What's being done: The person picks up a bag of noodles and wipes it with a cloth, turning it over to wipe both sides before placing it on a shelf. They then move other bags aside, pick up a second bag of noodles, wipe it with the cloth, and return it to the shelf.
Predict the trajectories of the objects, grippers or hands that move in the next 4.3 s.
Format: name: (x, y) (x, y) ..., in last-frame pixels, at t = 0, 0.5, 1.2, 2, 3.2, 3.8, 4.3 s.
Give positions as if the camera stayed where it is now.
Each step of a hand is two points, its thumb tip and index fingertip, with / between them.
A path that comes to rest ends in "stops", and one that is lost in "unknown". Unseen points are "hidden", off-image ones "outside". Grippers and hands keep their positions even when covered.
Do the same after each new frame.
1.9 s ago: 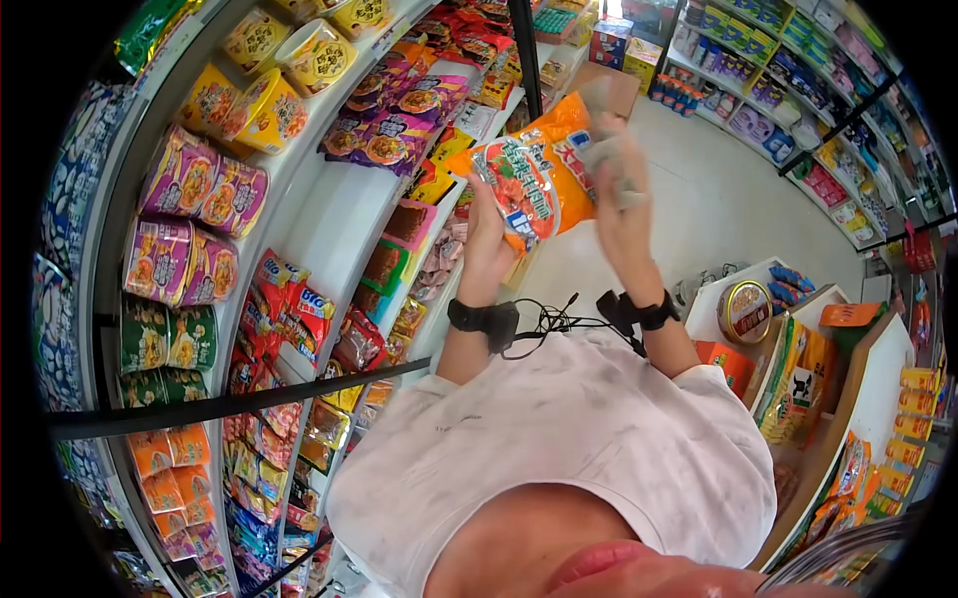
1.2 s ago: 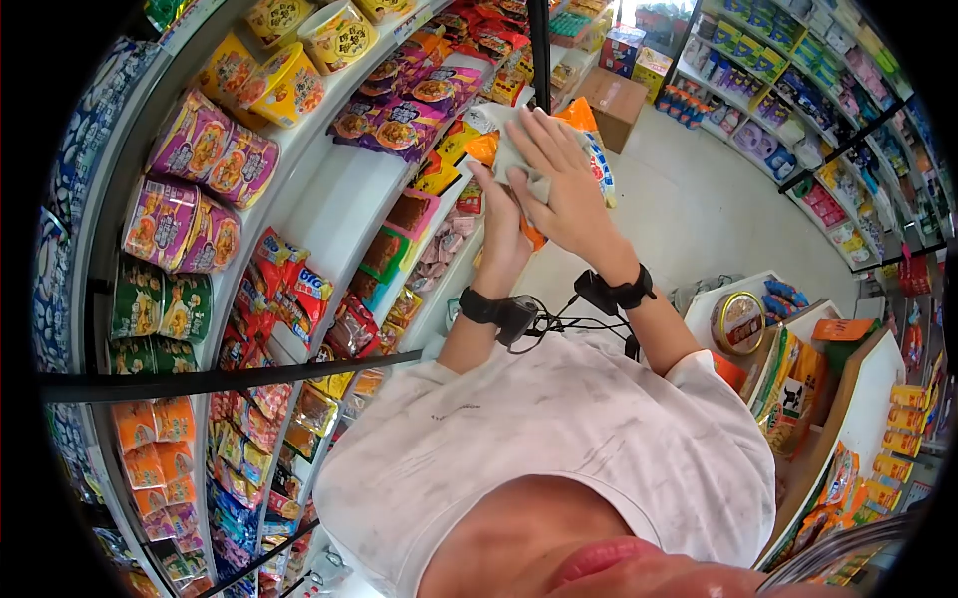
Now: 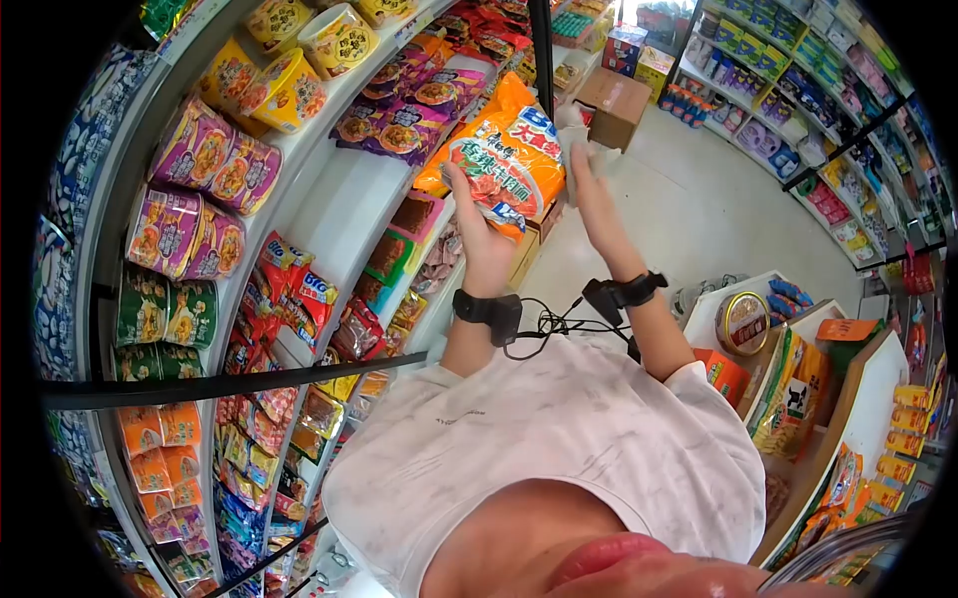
orange noodle bag: (501, 157) (547, 166) (629, 188) (625, 175) (482, 190) (464, 173) (574, 167)
gray cloth: (572, 138) (629, 162) (688, 167) (696, 215) (555, 220) (601, 232) (542, 216)
left hand: (446, 165)/(478, 145) (515, 183)/(523, 166) (600, 208)/(593, 183) (603, 172)/(594, 162) (457, 198)/(463, 182) (428, 175)/(455, 155) (503, 185)/(544, 175)
right hand: (567, 151)/(566, 140) (615, 166)/(610, 156) (679, 167)/(671, 159) (676, 212)/(669, 211) (540, 198)/(543, 200) (599, 215)/(606, 210) (557, 264)/(531, 218)

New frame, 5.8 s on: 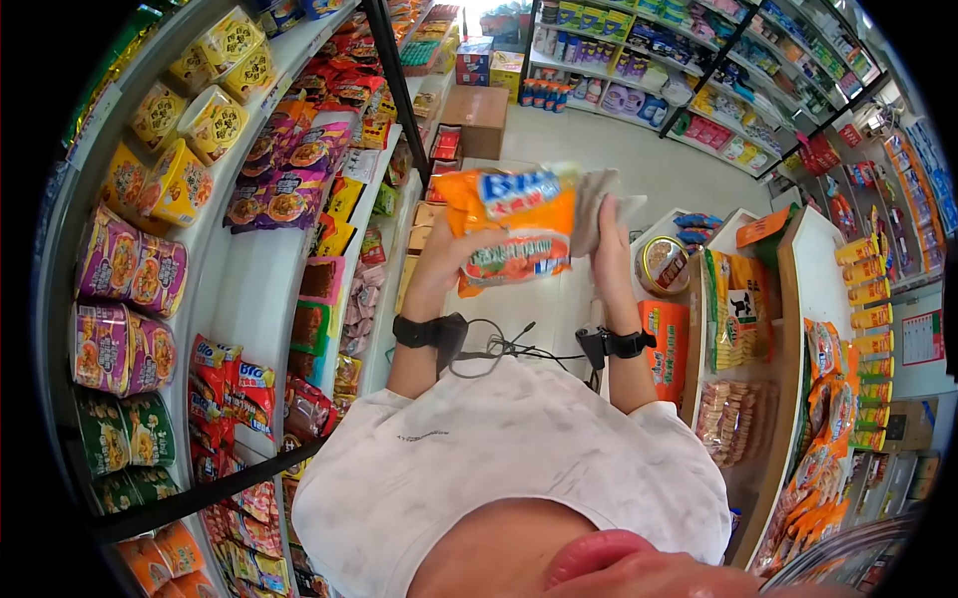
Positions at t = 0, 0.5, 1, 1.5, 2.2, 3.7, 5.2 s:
orange noodle bag: (509, 224) (476, 255) (452, 279) (532, 275) (678, 322) (664, 273) (636, 277)
gray cloth: (599, 206) (543, 198) (519, 252) (623, 232) (724, 295) (723, 289) (688, 264)
left hand: (503, 232)/(494, 193) (471, 265)/(467, 231) (438, 296)/(448, 261) (519, 287)/(528, 245) (678, 333)/(678, 307) (658, 277)/(665, 252) (621, 281)/(634, 266)
right hand: (610, 202)/(588, 197) (542, 195)/(535, 195) (512, 237)/(508, 240) (617, 245)/(622, 225) (723, 309)/(729, 290) (726, 286)/(724, 275) (693, 274)/(699, 268)

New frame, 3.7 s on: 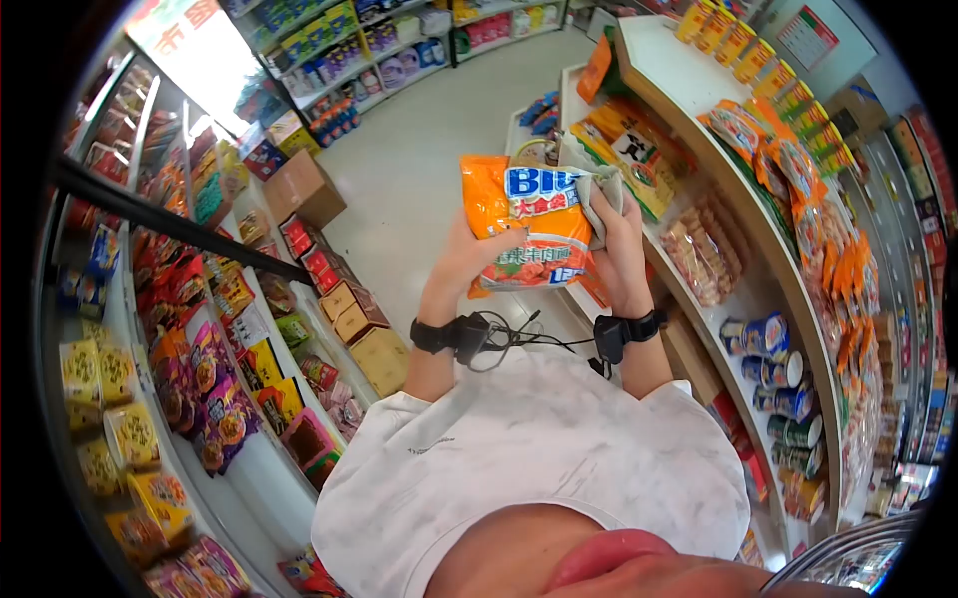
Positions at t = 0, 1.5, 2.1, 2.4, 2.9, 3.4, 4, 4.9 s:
orange noodle bag: (527, 224) (506, 252) (501, 264) (542, 241) (668, 335) (749, 394) (799, 419) (743, 333)
gray cloth: (596, 187) (538, 207) (647, 229) (606, 261) (739, 348) (758, 438) (788, 446) (736, 422)
left hand: (525, 234)/(514, 201) (495, 271)/(497, 242) (487, 275)/(496, 250) (537, 248)/(540, 222) (661, 340)/(669, 302) (744, 403)/(745, 358) (793, 408)/(790, 400) (733, 278)/(743, 290)
right hand: (595, 183)/(586, 171) (549, 214)/(552, 198) (673, 215)/(656, 207) (597, 247)/(584, 245) (732, 344)/(731, 331) (750, 426)/(760, 409) (766, 446)/(803, 436) (762, 417)/(751, 403)

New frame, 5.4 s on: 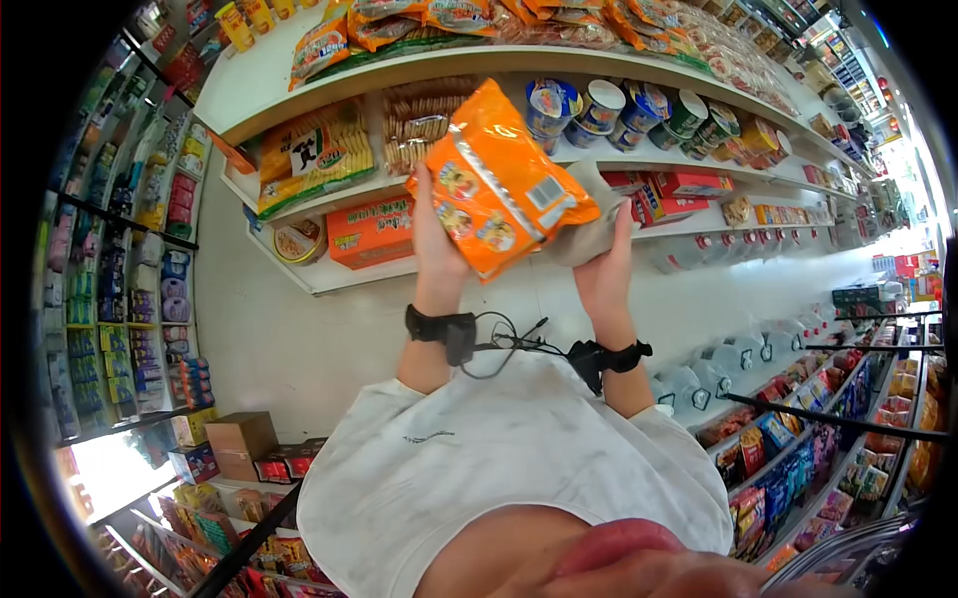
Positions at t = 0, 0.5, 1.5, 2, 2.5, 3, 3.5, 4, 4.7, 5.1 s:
orange noodle bag: (498, 179) (696, 184) (657, 121) (597, 63) outside outside outside outside stops
gray cloth: (591, 217) (732, 196) (715, 104) (667, 75) (664, 30) outside outside outside (627, 50) (567, 81)
left hand: (424, 166)/(460, 151) (688, 185)/(677, 178) (662, 108)/(650, 103) (609, 70)/(594, 60) (637, 11)/outside outside outside outside (526, 21)/(523, 23) (498, 149)/(496, 139)
right hand: (613, 207)/(591, 187) (709, 218)/(713, 198) (706, 115)/(703, 107) (672, 71)/(660, 69) (647, 25)/(644, 23) outside outside outside (644, 42)/(631, 39) (576, 61)/(547, 74)

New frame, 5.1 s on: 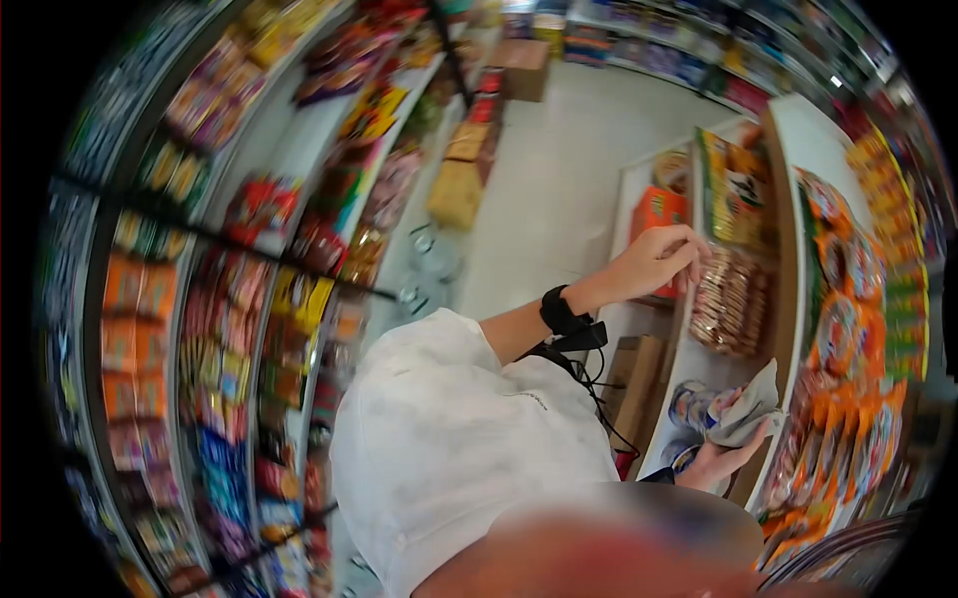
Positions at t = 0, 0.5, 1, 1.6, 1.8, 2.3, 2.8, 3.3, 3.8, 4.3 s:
gray cloth: (747, 408) (622, 351) (526, 247) (659, 235) (754, 243) (822, 259) (818, 253) (814, 246) (815, 244) (819, 252)
orange noodle bag: (823, 206) (823, 206) (823, 206) (823, 206) (823, 206) (832, 207) (812, 131) (730, 53) (729, 65) (834, 143)
left hand: (695, 250)/(705, 259) (591, 344)/(594, 326) (506, 235)/(501, 243) (600, 192)/(596, 201) (686, 162)/(682, 174) (822, 220)/(842, 196) (802, 111)/(808, 119) (694, 28)/(711, 35) (707, 47)/(718, 59) (818, 152)/(824, 139)
right hand: (766, 421)/(760, 391) (620, 356)/(630, 337) (501, 259)/(515, 247) (675, 243)/(671, 243) (759, 253)/(758, 249) (795, 253)/(815, 246) (792, 250)/(816, 241) stops

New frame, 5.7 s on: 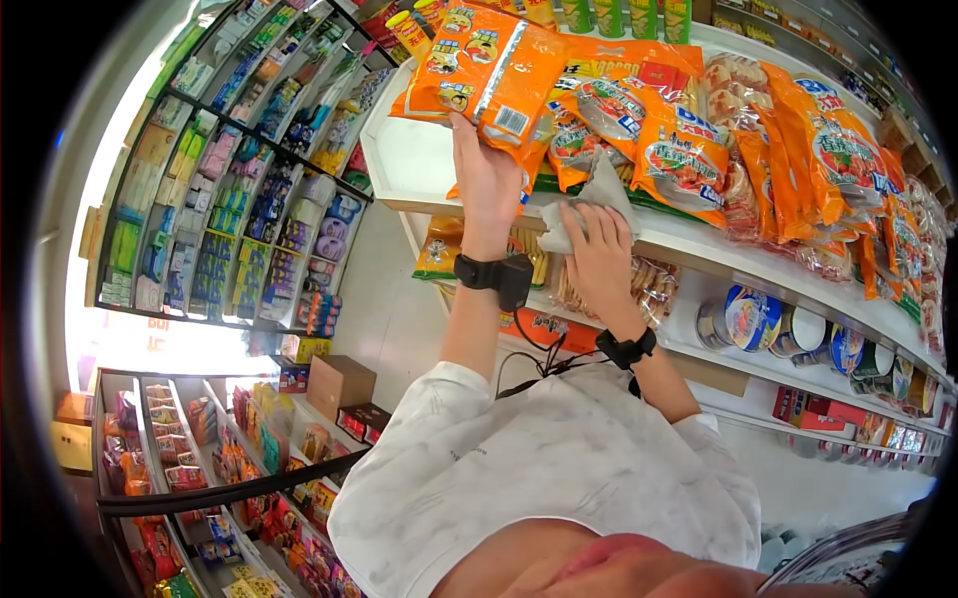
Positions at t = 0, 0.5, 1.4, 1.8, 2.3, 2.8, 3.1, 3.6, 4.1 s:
orange noodle bag: (486, 72) (490, 80) (530, 167) stops
orange noodle bag: (683, 157) (683, 157) (700, 148) (553, 60) (493, 76) (515, 118) stops
orange noodle bag: (606, 108) (606, 108) (606, 108) (606, 108) (606, 108) (606, 108) (638, 119) (658, 92) (616, 49)
left hand: (453, 117)/(471, 88) (488, 125)/(484, 106) (697, 180)/(711, 140) (511, 111)/(526, 80) (473, 126)/(486, 100) (531, 141)/(519, 95) (657, 156)/(647, 95) (637, 113)/(635, 78) (540, 74)/(564, 60)

